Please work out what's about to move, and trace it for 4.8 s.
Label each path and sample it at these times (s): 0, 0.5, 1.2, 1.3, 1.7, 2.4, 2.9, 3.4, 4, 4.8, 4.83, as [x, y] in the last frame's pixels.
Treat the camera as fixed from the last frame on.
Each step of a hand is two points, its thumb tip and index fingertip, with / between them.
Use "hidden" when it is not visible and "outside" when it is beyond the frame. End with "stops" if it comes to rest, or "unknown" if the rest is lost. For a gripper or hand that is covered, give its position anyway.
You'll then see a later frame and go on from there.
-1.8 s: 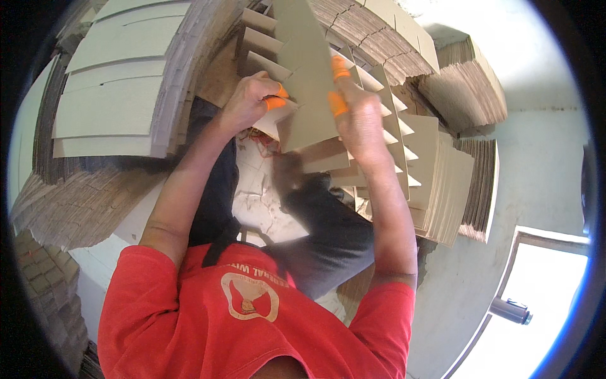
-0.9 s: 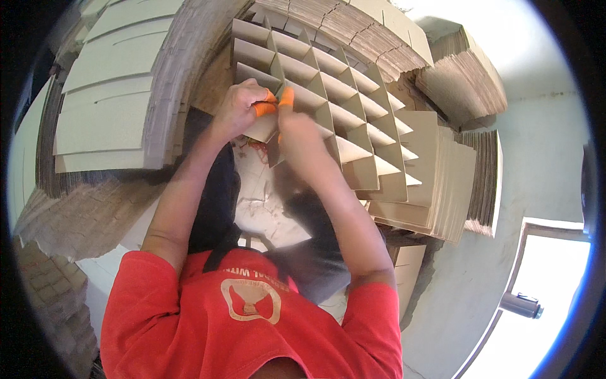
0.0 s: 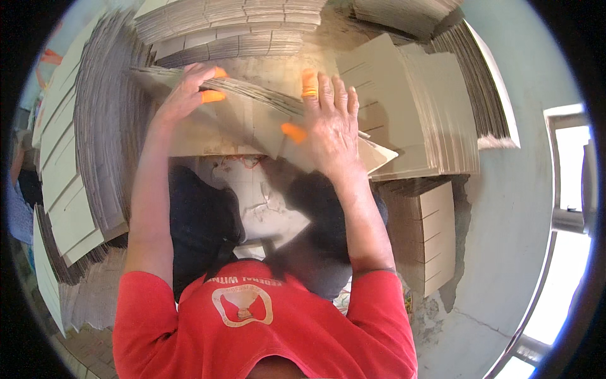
cardboard divider grid: [265, 109] [305, 89] [27, 113] [39, 110] [57, 125] stops
short slotted cardboard sheet: [379, 99] [379, 99] [381, 104] [383, 103] [420, 36] [319, 36] [389, 35] [390, 38] [398, 35] stops
long slotted cardboard sheet: outside outside outside outside outside outside outside outside [239, 1] [277, 43] [282, 39]
left hand: [221, 97]/[228, 73] [223, 46]/[226, 29] [73, 26]/[75, 23] [75, 45]/[77, 43] [140, 8]/[132, 11] [261, 16]/[262, 19] outside outside [268, 20]/[275, 13] [312, 102]/[319, 80] [316, 99]/[321, 74]
right hand: [294, 115]/[308, 88] [356, 126]/[364, 98] [413, 129]/[428, 114] [412, 125]/[427, 112] [438, 105]/[450, 103] [346, 64]/[348, 60] [394, 87]/[388, 72] [388, 84]/[385, 72] [387, 83]/[381, 74] [369, 93]/[364, 74] [369, 94]/[363, 75]

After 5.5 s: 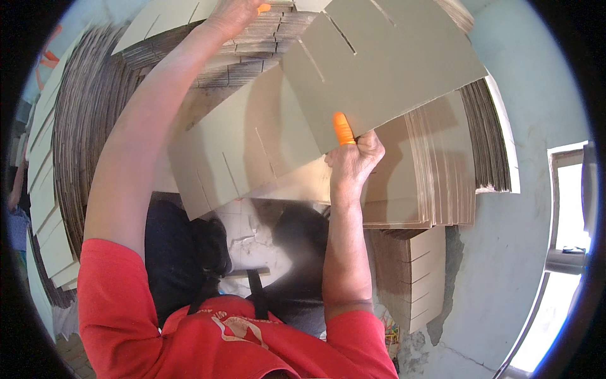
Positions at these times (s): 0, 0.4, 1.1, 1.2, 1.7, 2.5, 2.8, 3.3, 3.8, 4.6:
short slotted cardboard sheet: [381, 68] [387, 70] [389, 71] [389, 72] [387, 77] [367, 71] [365, 73] [369, 75] [372, 67] [349, 76]
long slotted cardboard sheet: [251, 137] [252, 136] [254, 137] [254, 138] [253, 164] hidden hidden hidden hidden hidden
long slotted cardboard sheet: [189, 14] [202, 27] [202, 43] [207, 43] [217, 71] [247, 128] [246, 130] [248, 129] [257, 163] hidden
long slotted cardboard sheet: hidden hidden hidden hidden hidden [185, 14] [185, 21] [199, 29] [226, 84] [264, 132]
left hand: [261, 6]/[256, 5] [272, 26]/[281, 16] [267, 42]/[272, 32] [269, 48]/[276, 36] [277, 91]/[278, 89] [256, 13]/outside [255, 12]/[254, 9] [276, 33]/[282, 18] [294, 108]/[299, 97] [269, 5]/outside
right hand: [347, 144]/[342, 122] [346, 145]/[353, 149] [349, 141]/[346, 129] [350, 140]/[348, 125] [377, 136]/[366, 118] [355, 135]/[349, 119] [358, 134]/[346, 118] [359, 137]/[348, 115] [352, 132]/[350, 118] [348, 142]/[350, 134]

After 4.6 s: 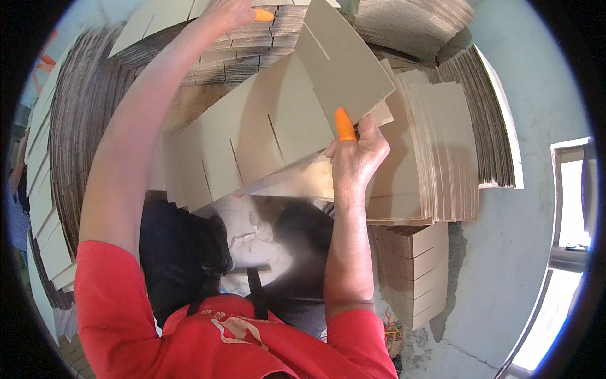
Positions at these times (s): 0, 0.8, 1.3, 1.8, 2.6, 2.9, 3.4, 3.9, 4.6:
short slotted cardboard sheet: [343, 66] [349, 70] [296, 89] [262, 118] [280, 172] [288, 233] stops
long slotted cardboard sheet: hidden hidden hidden [246, 170] [244, 172] [247, 173] [243, 171] [245, 172] [234, 178]
long slotted cardboard sheet: hidden hidden hidden [215, 164] [222, 145] [227, 149] [142, 191] stops
long slotted cardboard sheet: [256, 128] [254, 136] [246, 194] [216, 126] [197, 131] [150, 147] stops
long slotted cardboard sheet: [180, 14] [202, 39] [225, 114] [211, 94] [192, 103] stops
short slotted cardboard sheet: [393, 166] [393, 166] [393, 166] [393, 166] [393, 166] [376, 153] [449, 104] [449, 103] [251, 161]
left hand: outside [274, 46]/[285, 39] [286, 126]/[298, 101] [196, 91]/[204, 79] [211, 160]/[210, 149] [195, 124]/[193, 116] [214, 167]/[207, 143] [224, 164]/[222, 151] [215, 165]/[221, 161]
right hand: [344, 136]/[346, 127] [341, 116]/[349, 120] [342, 130]/[344, 126] [289, 72]/[290, 69] [349, 172]/[357, 138] [400, 155]/[419, 139] [460, 141]/[481, 127] [487, 129]/[497, 121] [384, 107]/[393, 51]

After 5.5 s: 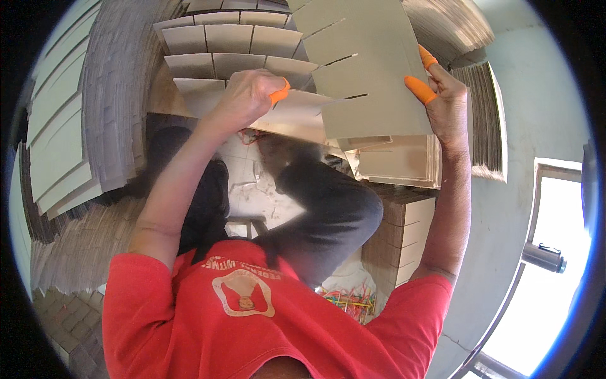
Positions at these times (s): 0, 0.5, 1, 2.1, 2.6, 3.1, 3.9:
long slotted cardboard sheet: [239, 18] [239, 18] [239, 18] [255, 24] [257, 24] [294, 19] [294, 19]
short slotted cardboard sheet: [365, 66] [329, 69] [329, 69] [324, 73] [306, 69] [319, 79] [319, 79]
short slotted cardboard sheet: [393, 159] [393, 159] [393, 159] [393, 159] [393, 159] [401, 124] [410, 77]
left hand: [280, 92]/[280, 86] [283, 94]/[283, 88] [277, 89]/[280, 89] [243, 18]/[244, 14] [242, 10]/[251, 7] [283, 24]/[290, 4] [248, 98]/[248, 80]
right hand: [402, 80]/[412, 46] [371, 82]/[372, 57] [359, 82]/[351, 61] [357, 106]/[351, 73] [341, 98]/[330, 85] [416, 142]/[437, 132] [443, 83]/[467, 51]

